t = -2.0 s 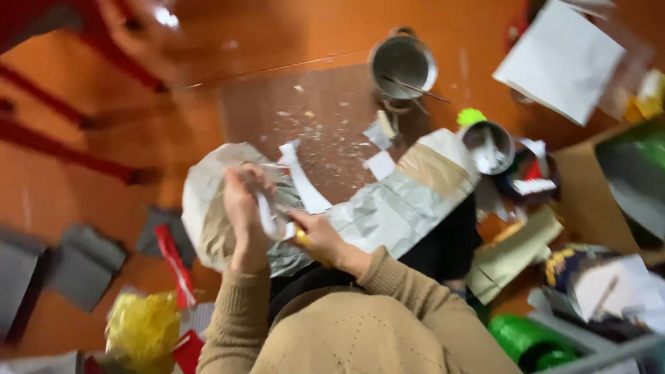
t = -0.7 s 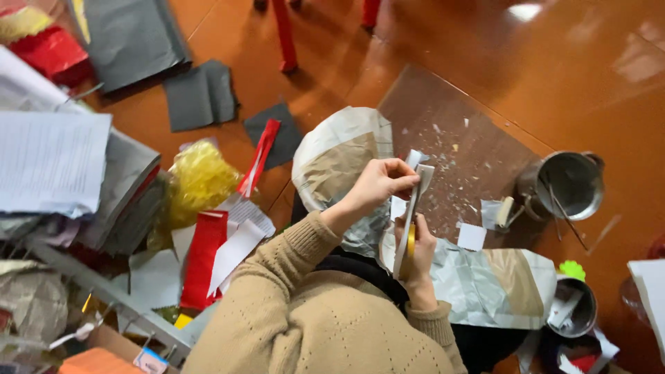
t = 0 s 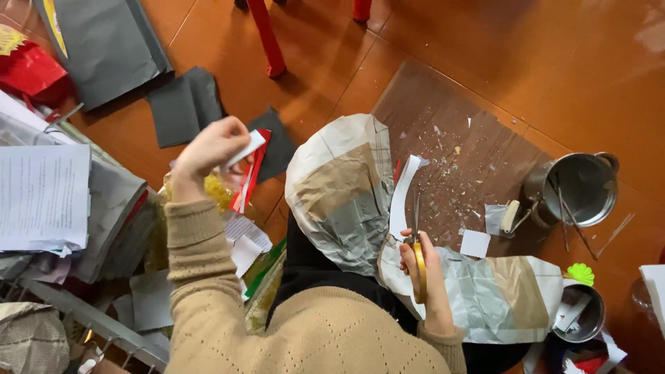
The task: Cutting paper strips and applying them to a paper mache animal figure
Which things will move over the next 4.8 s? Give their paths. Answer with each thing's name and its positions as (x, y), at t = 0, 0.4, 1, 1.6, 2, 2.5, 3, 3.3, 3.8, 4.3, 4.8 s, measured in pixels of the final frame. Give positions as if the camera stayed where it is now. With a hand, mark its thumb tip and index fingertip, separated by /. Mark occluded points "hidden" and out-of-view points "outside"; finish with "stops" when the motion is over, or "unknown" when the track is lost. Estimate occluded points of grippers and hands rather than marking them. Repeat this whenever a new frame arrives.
yellow-handled scissors: (416, 244) (413, 235) (405, 233) (424, 240) (436, 249) (443, 265) (473, 252) (525, 245) (394, 251) (395, 245) (394, 242)
bunch of narrow white paper strips: (243, 152) (283, 144) (270, 136) stops
long white paper strip: (401, 195) (401, 195) (401, 195) (408, 193) (424, 209) (439, 244) (434, 245) (429, 205) (400, 163) stops
left hand: (253, 149)/(255, 146) (295, 120)/(293, 121) (369, 109)/(371, 100) (428, 172)/(423, 164) (443, 187)/(452, 180) (441, 225)/(424, 235) (426, 245)/(417, 253) (413, 222)/(408, 235) (400, 130)/(416, 136) (402, 135)/(418, 146) (401, 137)/(416, 151)
right hand: (400, 246)/(401, 236) (401, 236)/(401, 232) (392, 233)/(396, 224) (410, 235)/(412, 227) (431, 252)/(416, 237) (467, 275)/(414, 242) (438, 248)/(459, 228) (480, 236)/(503, 225) (379, 268)/(389, 226) (380, 251)/(380, 241) (378, 248)/(383, 235)

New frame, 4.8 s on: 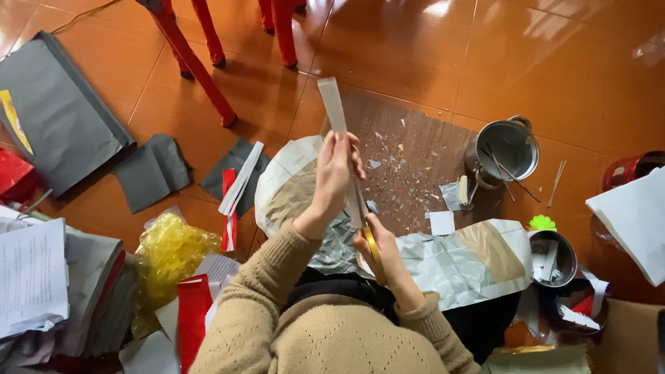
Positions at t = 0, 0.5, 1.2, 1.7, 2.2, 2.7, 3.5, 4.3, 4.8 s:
yellow-handled scissors: (366, 229) (365, 222) (371, 222) (378, 218) (397, 196) (367, 226) (361, 217) stops
long white paper strip: (343, 151) (353, 177) (365, 196) (373, 195) (384, 171) (351, 143) (353, 156) (352, 165) (355, 179)
left hand: (340, 133)/(356, 142) (344, 139)/(360, 149) (361, 151)/(358, 151) (373, 169)/(371, 171) (369, 196)/(366, 216) (349, 134)/(363, 145) (344, 140)/(360, 158) (344, 136)/(355, 151) (341, 135)/(360, 156)
right hand: (352, 236)/(356, 226) (350, 229)/(357, 220) (359, 227)/(360, 225) (364, 218)/(363, 221) (390, 197)/(376, 197) (356, 239)/(353, 219) (346, 222)/(352, 214) (346, 220)/(351, 211) (347, 218)/(352, 217)

